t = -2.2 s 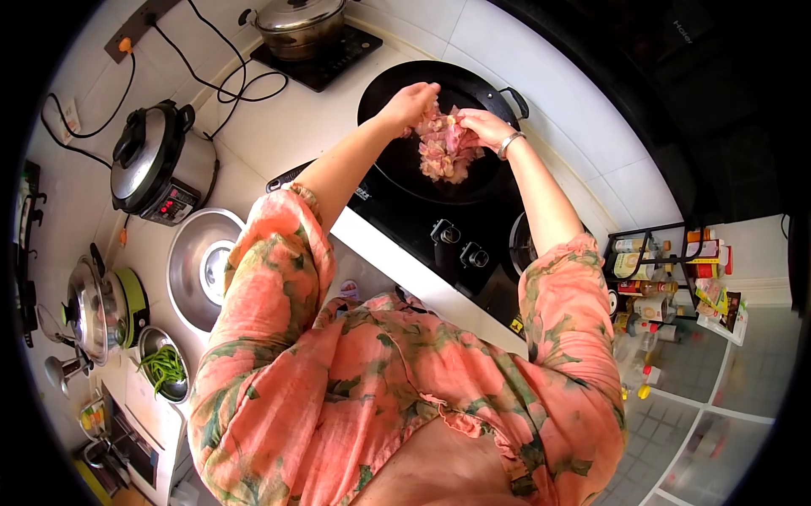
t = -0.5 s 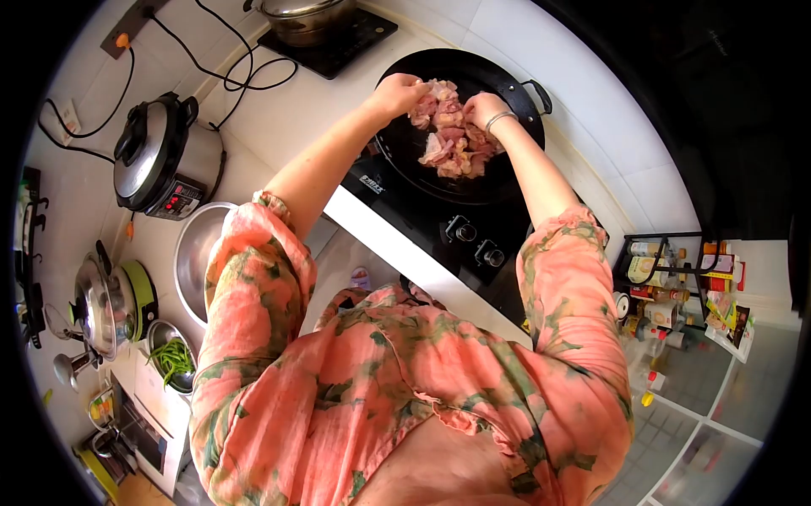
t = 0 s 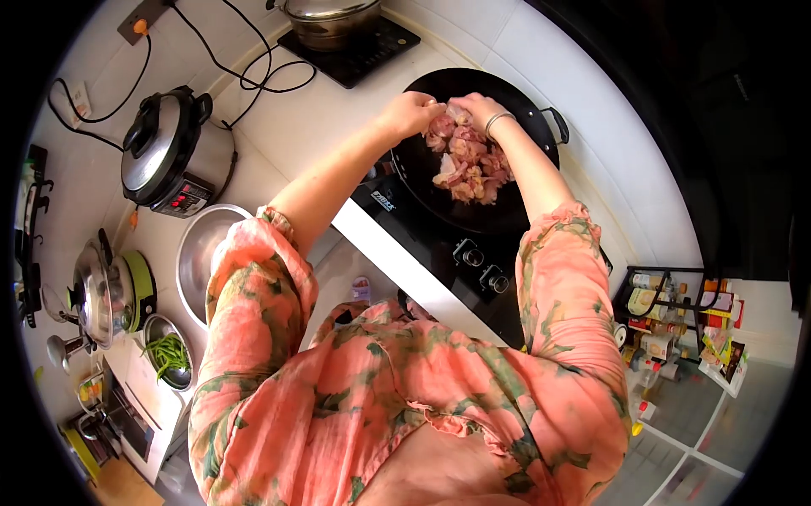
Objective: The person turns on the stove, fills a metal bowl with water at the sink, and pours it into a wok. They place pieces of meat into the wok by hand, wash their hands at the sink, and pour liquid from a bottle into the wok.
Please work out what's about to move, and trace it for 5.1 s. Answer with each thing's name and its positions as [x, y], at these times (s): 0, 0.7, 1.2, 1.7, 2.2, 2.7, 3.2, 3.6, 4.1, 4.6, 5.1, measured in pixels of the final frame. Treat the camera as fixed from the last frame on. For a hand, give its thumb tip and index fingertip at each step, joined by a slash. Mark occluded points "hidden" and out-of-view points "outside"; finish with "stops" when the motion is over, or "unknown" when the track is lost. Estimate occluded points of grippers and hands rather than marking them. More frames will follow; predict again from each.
pile of raw pink meat pieces: [469, 158] [472, 159] [479, 160] [480, 165] [480, 174] [477, 174] [476, 174] [476, 175] [477, 167] [479, 179] [478, 176]
left hand: [444, 103]/[433, 118] [448, 111]/[435, 128] [439, 107]/[427, 124] [469, 129]/[472, 122] [485, 146]/[486, 134] [477, 151]/[478, 140] [477, 144]/[474, 135] [478, 146]/[477, 137] [465, 125]/[464, 135] [508, 149]/[498, 141] [481, 143]/[473, 138]
right hand: [473, 117]/[460, 108] [481, 124]/[475, 117] [503, 113]/[502, 115] [508, 117]/[507, 123] [500, 134]/[498, 141] [493, 138]/[493, 146] [481, 147]/[478, 138] [482, 143]/[477, 138] [515, 139]/[516, 139] [501, 121]/[488, 129] [488, 144]/[479, 135]

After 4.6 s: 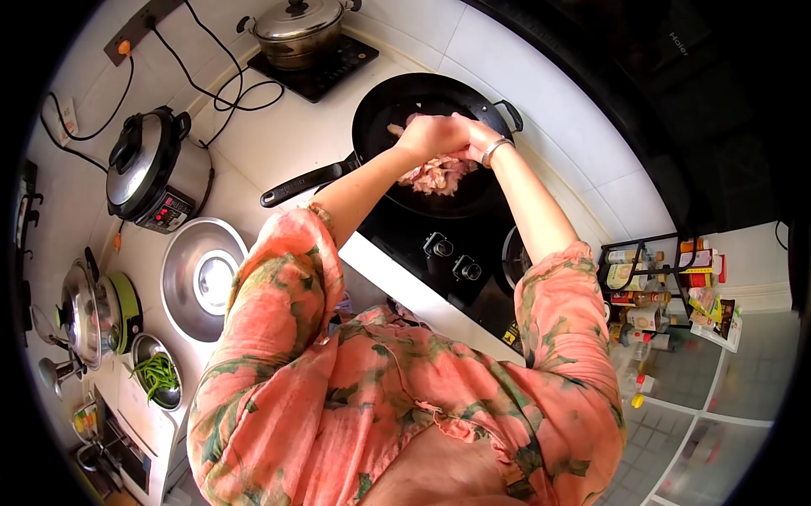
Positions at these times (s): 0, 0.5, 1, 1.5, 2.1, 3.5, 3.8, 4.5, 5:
left hand: [461, 137]/[451, 131] [436, 135]/[429, 132] [442, 115]/[441, 123] [441, 125]/[438, 118] [440, 115]/[437, 115] [442, 126]/[434, 129] [441, 112]/[436, 115] [430, 123]/[417, 115] [415, 107]/[410, 109]
right hand: [452, 113]/[442, 123] [442, 135]/[433, 129] [455, 133]/[447, 124] [446, 134]/[441, 129] [450, 123]/[448, 117] [444, 114]/[443, 106] [434, 126]/[430, 113] [436, 124]/[432, 122] [457, 121]/[457, 124]

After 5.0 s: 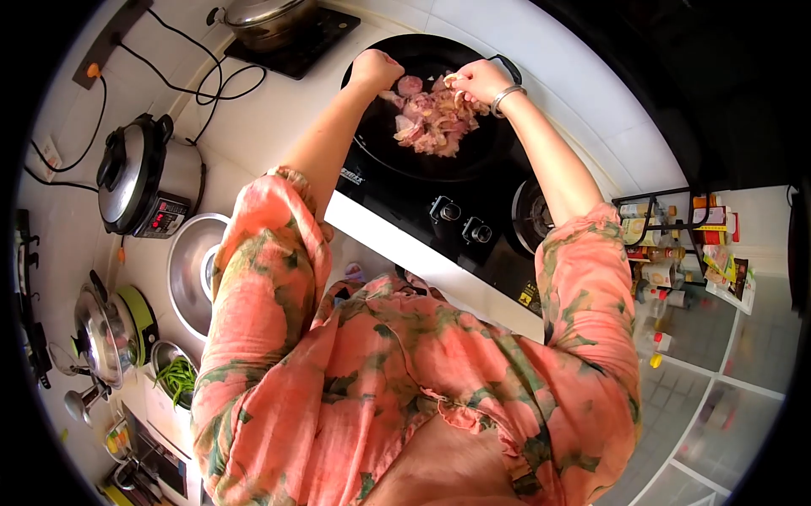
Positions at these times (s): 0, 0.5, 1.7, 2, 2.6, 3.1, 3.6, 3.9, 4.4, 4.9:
pale scraps of meat skin and fat: hidden [398, 89] [386, 89] [389, 92] [381, 91] [402, 90] [400, 82] [418, 82] [408, 85] [391, 92]
left hand: [404, 69]/[399, 72] [410, 62]/[409, 76] [395, 57]/[391, 76] [401, 59]/[397, 78] [393, 58]/[389, 78] [412, 62]/[405, 81] [414, 52]/[406, 71] [431, 51]/[426, 69] [401, 54]/[413, 70] [395, 74]/[397, 87]
right hand: [451, 80]/[451, 83] [452, 99]/[446, 94] [411, 124]/[416, 128] [444, 106]/[440, 107] [455, 82]/[440, 77] [484, 130]/[474, 129] [498, 93]/[499, 91] [436, 97]/[432, 81] [418, 67]/[417, 57] [422, 108]/[413, 101]

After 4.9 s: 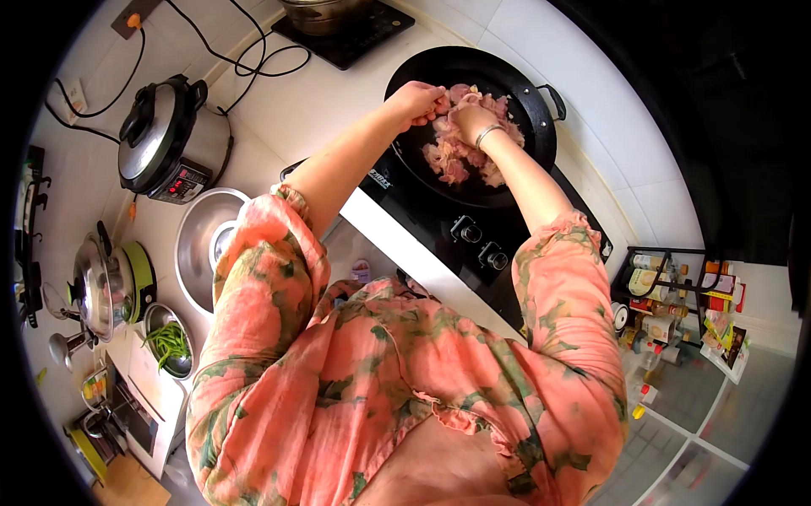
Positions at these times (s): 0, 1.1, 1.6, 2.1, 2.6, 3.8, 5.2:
left hand: [445, 87]/[445, 101] [473, 135]/[461, 133] [472, 128]/[457, 124] [453, 102]/[455, 102] [451, 101]/[455, 102] [458, 138]/[458, 128] [445, 105]/[438, 103]
right hand: [464, 125]/[456, 116] [477, 139]/[475, 128] [475, 134]/[479, 131] [498, 138]/[500, 133] [495, 126]/[502, 125] [461, 128]/[461, 129] [481, 130]/[477, 131]

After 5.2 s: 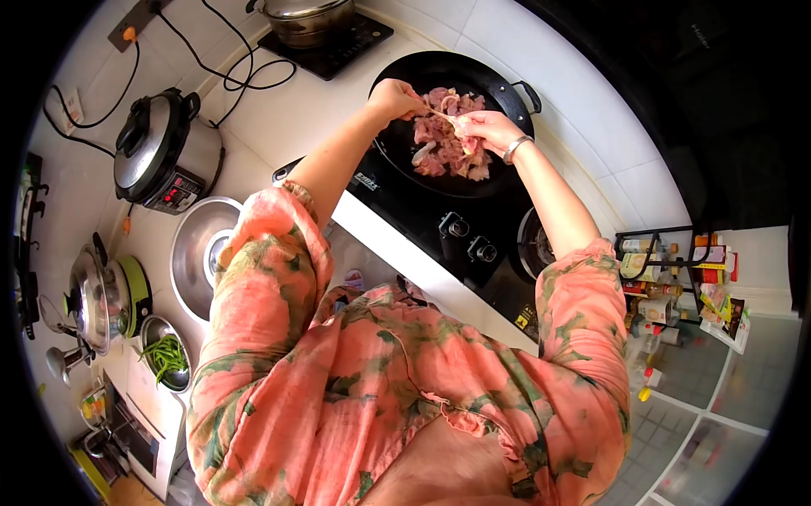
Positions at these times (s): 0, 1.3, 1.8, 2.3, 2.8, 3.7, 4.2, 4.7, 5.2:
left hand: [424, 104]/[418, 103] [452, 114]/[453, 120] [447, 103]/[450, 111] [453, 113]/[454, 104] [451, 114]/[446, 112] [449, 101]/[448, 101] [448, 75]/[447, 84] [433, 114]/[431, 110] [435, 86]/[430, 86]
right hand: [460, 124]/[456, 125] [468, 131]/[465, 126] [467, 110]/[461, 99] [458, 117]/[458, 101] [455, 117]/[455, 106] [475, 107]/[475, 106] [433, 129]/[433, 119] [450, 112]/[443, 108] [469, 109]/[459, 115]

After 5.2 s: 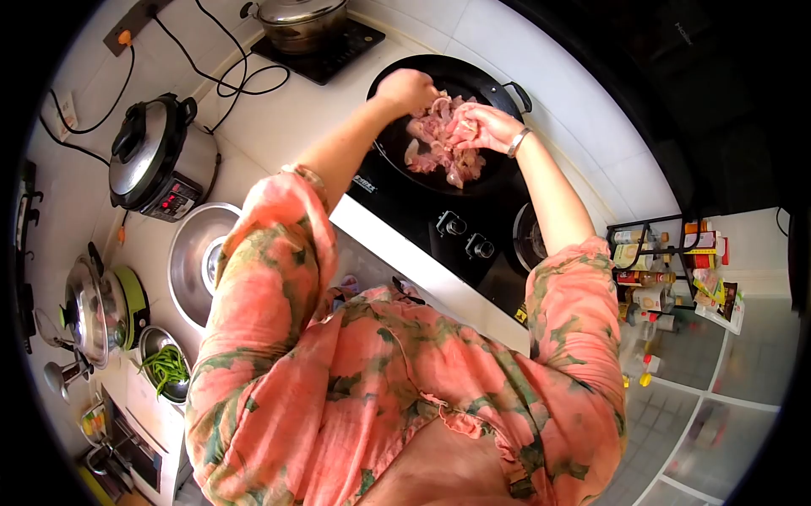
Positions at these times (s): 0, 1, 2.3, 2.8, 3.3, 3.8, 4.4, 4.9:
pale scraps of meat skin and fat: hidden [447, 97] [117, 273] [129, 466] [140, 494] outside outside hidden
left hand: [432, 88]/[427, 88] [454, 70]/[466, 79] [96, 251]/[107, 252] [117, 466]/[122, 463] [135, 502]/[131, 492] outside outside outside
right hand: [466, 109]/[457, 115] [465, 86]/[456, 83] [457, 98]/[451, 84] [170, 274]/[165, 263] [107, 414]/[105, 408] [108, 442]/[108, 438] [130, 489]/[129, 485] [133, 493]/[132, 490]

